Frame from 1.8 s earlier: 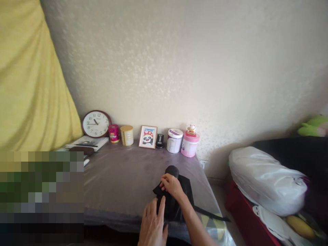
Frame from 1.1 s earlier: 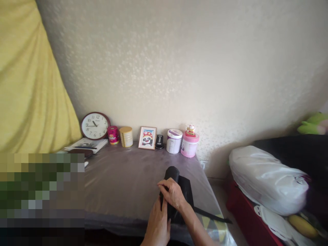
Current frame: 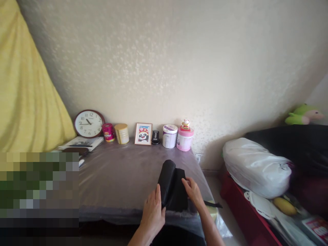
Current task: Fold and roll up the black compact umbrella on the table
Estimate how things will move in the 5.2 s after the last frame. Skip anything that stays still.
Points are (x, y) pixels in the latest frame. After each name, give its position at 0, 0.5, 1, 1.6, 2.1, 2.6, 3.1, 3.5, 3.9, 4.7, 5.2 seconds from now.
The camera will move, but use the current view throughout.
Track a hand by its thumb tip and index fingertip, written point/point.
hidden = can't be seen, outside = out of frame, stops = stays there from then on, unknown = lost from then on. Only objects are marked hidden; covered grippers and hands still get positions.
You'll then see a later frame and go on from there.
right hand: (184, 179)/(183, 180) (168, 171)/(169, 167) (161, 174)/(159, 177) (161, 176)/(157, 176) (165, 165)/(161, 166) (187, 174)/(183, 174) (175, 176)/(176, 171) (164, 173)/(164, 168) (162, 176)/(158, 174) (162, 167)/(158, 169) (182, 170)/(179, 169)

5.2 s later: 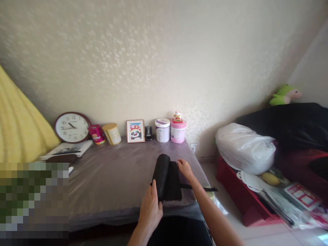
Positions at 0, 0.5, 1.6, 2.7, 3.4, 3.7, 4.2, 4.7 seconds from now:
right hand: (178, 161)/(175, 161) (167, 169)/(168, 163) (161, 174)/(158, 167) (174, 158)/(171, 156) (169, 168)/(165, 164) (166, 172)/(163, 164) (162, 174)/(159, 165) (160, 172)/(165, 165)

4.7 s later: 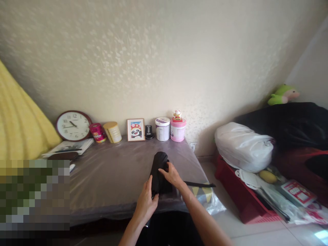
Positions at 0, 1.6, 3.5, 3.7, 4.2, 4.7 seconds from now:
black compact umbrella: (160, 174) (159, 174) (160, 168) (162, 166) (165, 167) (167, 168)
right hand: (160, 169)/(165, 163) (166, 168)/(164, 167) (164, 155)/(166, 152) (162, 156)/(167, 152) (167, 157)/(167, 155) (169, 157)/(166, 157)

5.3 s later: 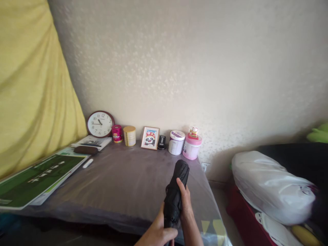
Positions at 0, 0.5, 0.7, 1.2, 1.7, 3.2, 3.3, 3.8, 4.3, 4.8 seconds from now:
black compact umbrella: (175, 193) (174, 196) (174, 196) (172, 197) (171, 195) (167, 192) (167, 192) (167, 194) (164, 196) (166, 193)
left hand: (175, 232)/(170, 197) (170, 230)/(165, 196) (173, 231)/(169, 199) (168, 232)/(165, 199) (166, 226)/(159, 194) (156, 213)/(165, 193) (156, 214)/(165, 194) (157, 217)/(161, 194) (151, 222)/(155, 194) (149, 224)/(159, 195)
right hand: (179, 179)/(176, 178) (177, 181)/(174, 181) (177, 181)/(174, 181) (175, 183)/(175, 181) (172, 184)/(174, 181) (172, 194)/(172, 194) (171, 193)/(171, 193) (165, 188)/(163, 186) (171, 181)/(168, 179) (166, 186)/(161, 182)

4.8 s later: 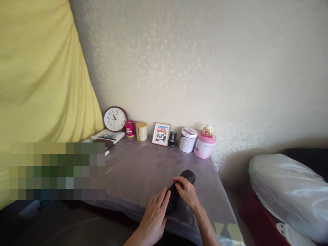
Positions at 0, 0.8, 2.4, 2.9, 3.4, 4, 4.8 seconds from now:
black compact umbrella: (178, 191) (178, 193) (181, 194) (181, 192) (178, 187) (187, 196) (189, 198)
left hand: (160, 218)/(170, 192) (160, 215)/(166, 190) (162, 203)/(165, 190) (165, 209)/(161, 207) (170, 210)/(170, 198) (167, 215)/(169, 189) (167, 224)/(175, 196)
right hand: (178, 184)/(173, 179) (196, 190)/(193, 185) (208, 203)/(202, 199) unknown

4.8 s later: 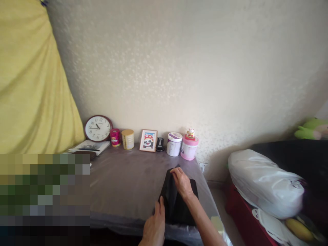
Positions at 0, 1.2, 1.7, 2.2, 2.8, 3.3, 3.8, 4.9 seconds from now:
right hand: (174, 172)/(170, 172) (170, 171)/(168, 173) (167, 177)/(164, 179) (194, 185)/(195, 184) (195, 196)/(195, 197) (172, 181)/(171, 181) (164, 184)/(165, 180) (165, 182)/(161, 183)

